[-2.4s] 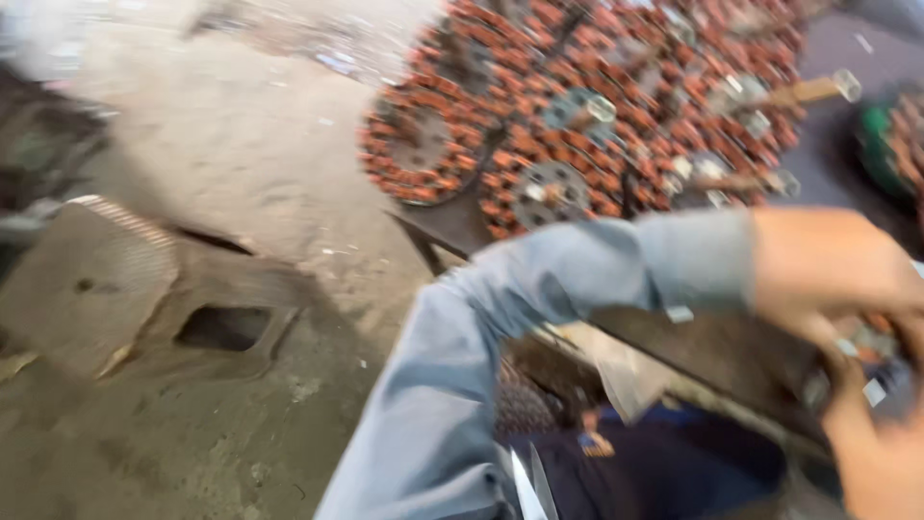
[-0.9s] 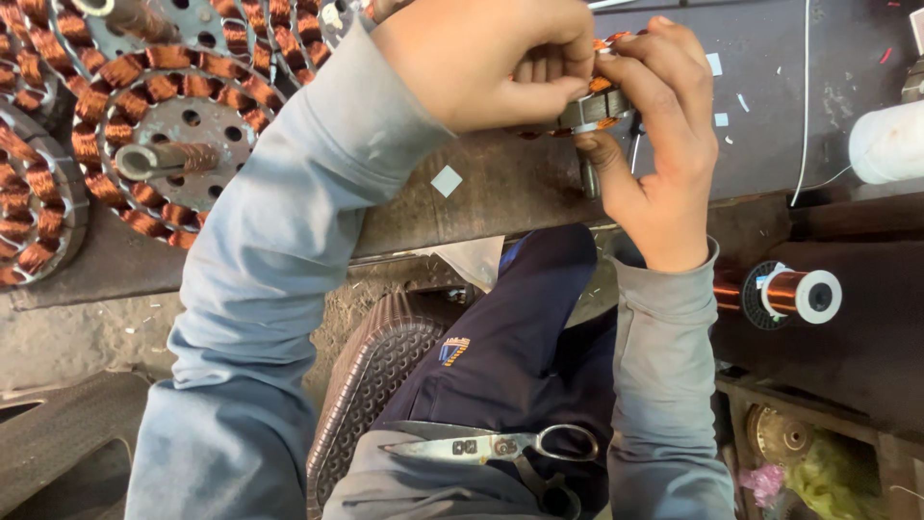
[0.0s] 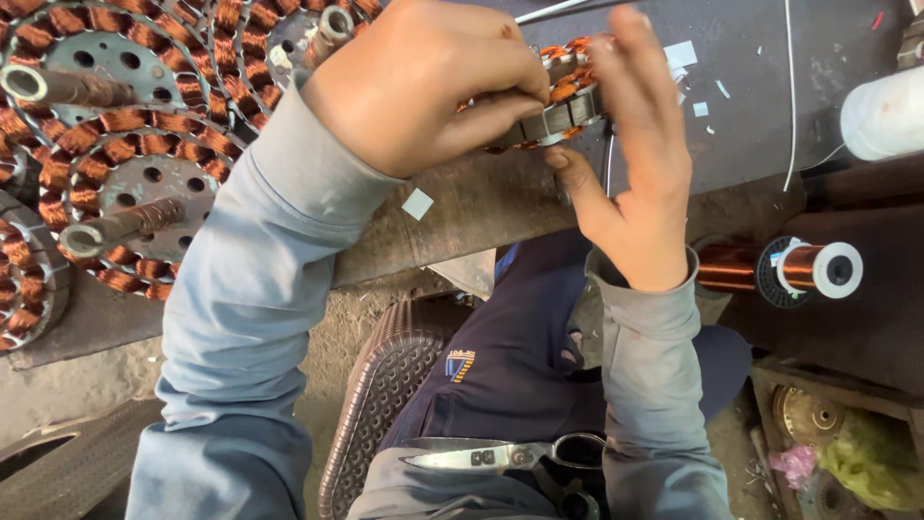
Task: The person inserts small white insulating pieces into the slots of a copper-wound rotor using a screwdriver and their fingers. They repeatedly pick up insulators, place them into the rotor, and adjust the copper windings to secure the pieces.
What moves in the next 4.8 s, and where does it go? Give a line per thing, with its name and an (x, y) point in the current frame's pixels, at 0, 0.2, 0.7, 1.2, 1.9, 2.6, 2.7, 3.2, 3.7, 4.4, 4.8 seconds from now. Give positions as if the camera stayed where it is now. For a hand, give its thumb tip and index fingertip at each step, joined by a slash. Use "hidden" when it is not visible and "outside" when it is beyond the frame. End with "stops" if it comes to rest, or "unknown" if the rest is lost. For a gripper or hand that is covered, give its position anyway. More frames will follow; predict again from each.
copper-wound rotor with metal shaft: (556, 104) (552, 99) (548, 90) (552, 98) (589, 84) (600, 86) (603, 83) (593, 82) (597, 75) stops
black-handled screwdriver: (611, 147) (611, 147) (611, 147) (611, 147) (611, 147) (611, 147) (611, 147) hidden hidden (643, 110) (667, 109)
left hand: (523, 118)/(528, 95) (518, 124)/(517, 102) (513, 120)/(513, 99) (511, 123)/(506, 97) (603, 121)/(612, 45) (603, 118)/(602, 56) (607, 110)/(605, 53) (575, 118)/(606, 59) (577, 118)/(601, 50) (584, 124)/(611, 38) (593, 124)/(625, 34)
right hand: (554, 143)/(609, 53) (626, 144)/(647, 122) (592, 138)/(611, 141) (546, 176)/(586, 74) (564, 145)/(635, 38) (573, 126)/(636, 57) (576, 119)/(635, 52) (615, 112)/(658, 51) (614, 113)/(663, 58) (641, 131)/(653, 135) (671, 136)/(666, 144)

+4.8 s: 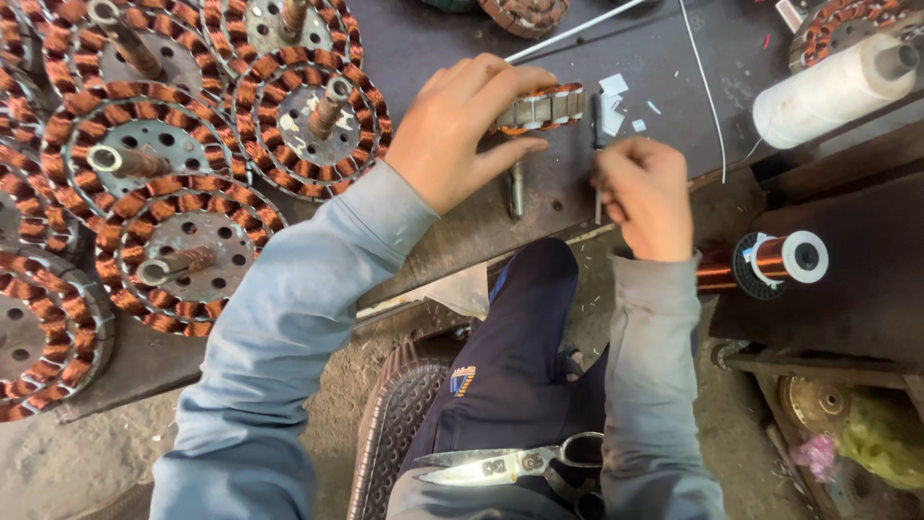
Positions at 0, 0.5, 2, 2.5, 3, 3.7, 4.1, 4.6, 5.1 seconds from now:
copper-wound rotor with metal shaft: (528, 110) (526, 111) (507, 116) (505, 118) (511, 118) (511, 118) (515, 122) (507, 118) (514, 114)
black-handled screwdriver: (599, 140) (670, 120) (640, 159) (633, 138) (646, 126) (603, 177) (608, 182) (571, 176) (608, 168)
left hand: (535, 148)/(542, 82) (535, 145)/(549, 85) (495, 148)/(499, 101) (496, 144)/(504, 90) (503, 146)/(516, 96) (501, 146)/(513, 88) (507, 148)/(516, 95) (498, 139)/(516, 94) (508, 132)/(524, 88)
right hand: (606, 159)/(603, 166) (646, 113)/(655, 102) (602, 144)/(627, 137) (596, 118)/(620, 124) (612, 105)/(630, 107) (568, 152)/(582, 162) (571, 161)/(578, 170) (552, 157)/(555, 157) (575, 148)/(591, 140)

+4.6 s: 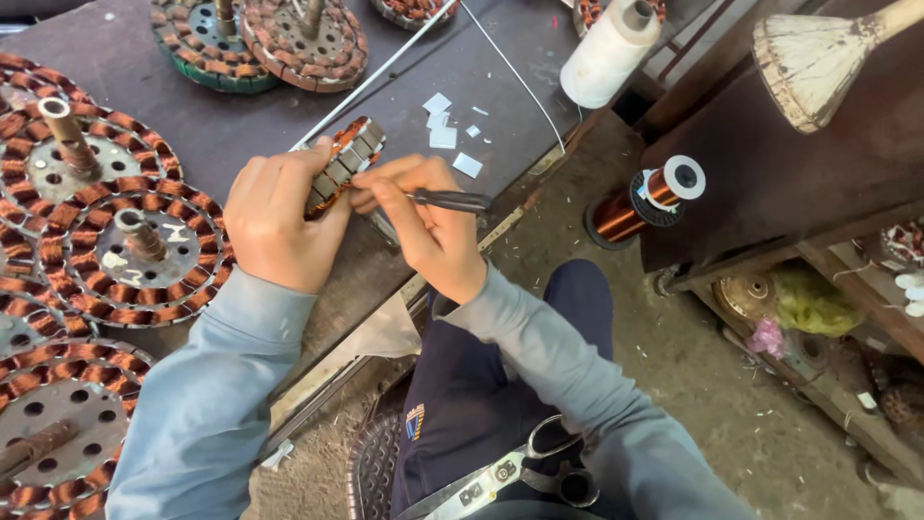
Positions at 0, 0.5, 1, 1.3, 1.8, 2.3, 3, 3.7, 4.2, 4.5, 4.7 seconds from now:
copper-wound rotor with metal shaft: (338, 169) (340, 164) (340, 163) (340, 168) (348, 173) (349, 175) (348, 175) (339, 171) (301, 262) stops
black-handled screwdriver: (422, 196) (447, 178) (450, 156) (437, 142) (425, 161) (449, 182) (410, 250) (341, 260) stops
large metal scissors: (505, 471) (505, 471) (505, 471) (505, 471) (505, 471) (505, 471) (505, 471) (505, 471) (528, 452) (531, 458) (541, 462)
left hand: (340, 190)/(328, 148) (344, 182)/(331, 141) (358, 188)/(326, 144) (365, 191)/(334, 148) (372, 194)/(342, 151) (373, 195)/(339, 161) (362, 184)/(339, 156) (344, 171)/(319, 150) (283, 332)/(241, 313) (319, 335)/(289, 303) (314, 334)/(297, 321)
right hand: (390, 189)/(394, 188) (404, 174)/(415, 161) (427, 140)/(423, 120) (408, 134)/(414, 128) (396, 172)/(408, 157) (441, 197)/(435, 175) (424, 283)/(419, 252) (448, 401)/(446, 375) (595, 470)/(562, 425) (598, 463)/(571, 445) (606, 467)/(582, 454)

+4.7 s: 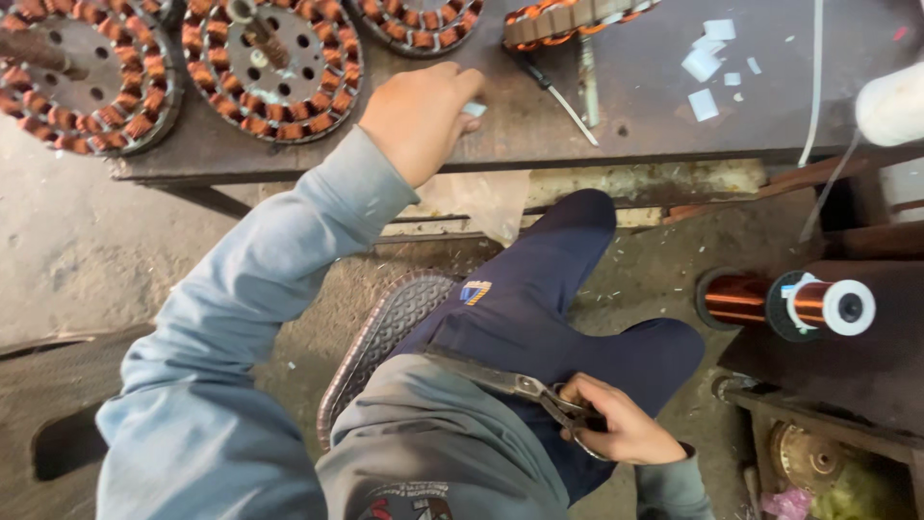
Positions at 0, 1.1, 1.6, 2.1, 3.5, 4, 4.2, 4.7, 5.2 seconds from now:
copper-wound rotor with metal shaft: (577, 19) outside outside outside outside outside outside stops
large metal scissors: (528, 387) (477, 359) stops
small white insulating piece: (474, 108) (592, 14) outside outside outside outside outside outside outside
left hand: (473, 120)/(471, 96) (551, 33)/outside outside (565, 0)/outside outside (574, 2)/outside (580, 6)/outside (583, 5)/outside (586, 5)/outside
right hand: (576, 435)/(567, 410) (615, 33)/(616, 15) (626, 2)/outside (617, 4)/outside (600, 12)/outside (598, 2)/outside (623, 1)/outside outside outside

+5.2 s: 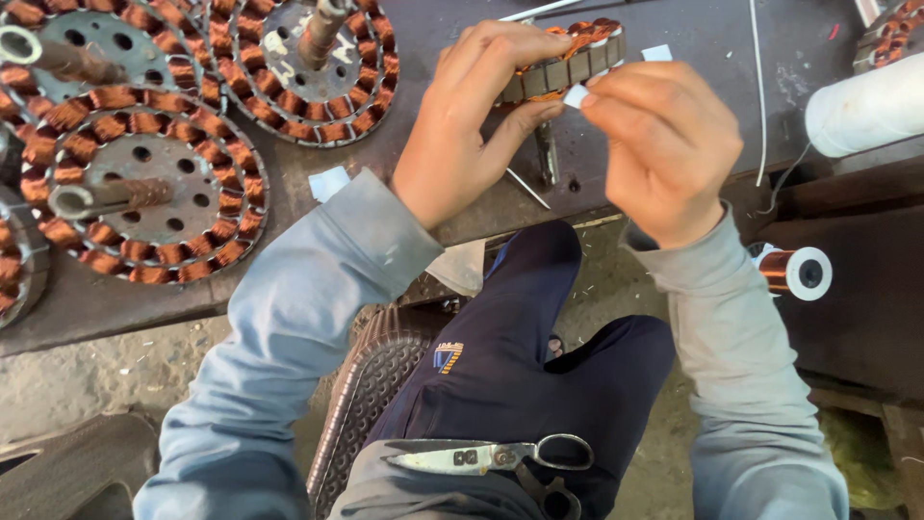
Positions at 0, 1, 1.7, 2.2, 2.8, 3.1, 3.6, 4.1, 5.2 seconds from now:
left hand: (556, 110)/(557, 46) (552, 109)/(551, 48) (554, 112)/(561, 49) (551, 109)/(557, 50) (540, 110)/(550, 55) (542, 113)/(552, 60) (543, 112)/(557, 62) (575, 122)/(570, 51) (574, 90)/(557, 42)
right hand: (602, 105)/(591, 97) (581, 107)/(583, 120) (594, 122)/(578, 96) (591, 122)/(577, 102) (585, 107)/(572, 108) (592, 125)/(572, 114) (584, 119)/(573, 100) (605, 108)/(604, 72) (561, 94)/(592, 38)

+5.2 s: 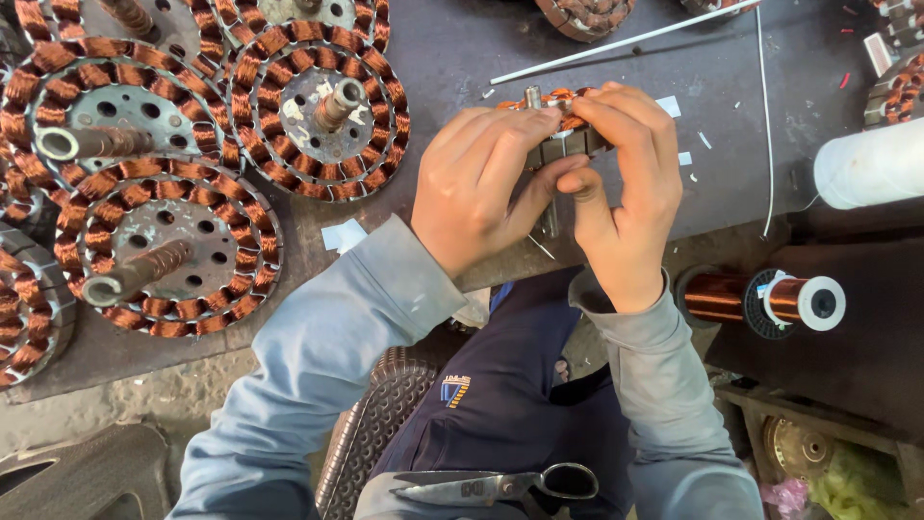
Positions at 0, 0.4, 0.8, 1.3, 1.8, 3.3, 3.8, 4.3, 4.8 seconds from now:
copper-wound rotor with metal shaft: (552, 130) (565, 152) (561, 153) (560, 152) (553, 150) (554, 151) (547, 149) (544, 148) (553, 151)
black-handled screwdriver: (533, 241) (533, 241) (600, 240) (714, 237) (732, 153) (696, 218) (675, 183) (618, 191) (648, 227)
left hand: (567, 162)/(547, 123) (578, 187)/(567, 126) (555, 173)/(557, 129) (560, 172)/(567, 127) (570, 173)/(563, 128) (564, 173)/(561, 133) (562, 180)/(556, 129) stops
right hand: (552, 173)/(584, 113) (569, 220)/(606, 180) (514, 254)/(511, 223) (669, 266)/(726, 227) (700, 158)/(736, 141) (643, 216)/(668, 215) (610, 175)/(659, 176) (564, 181)/(653, 145) (617, 222)/(687, 214)

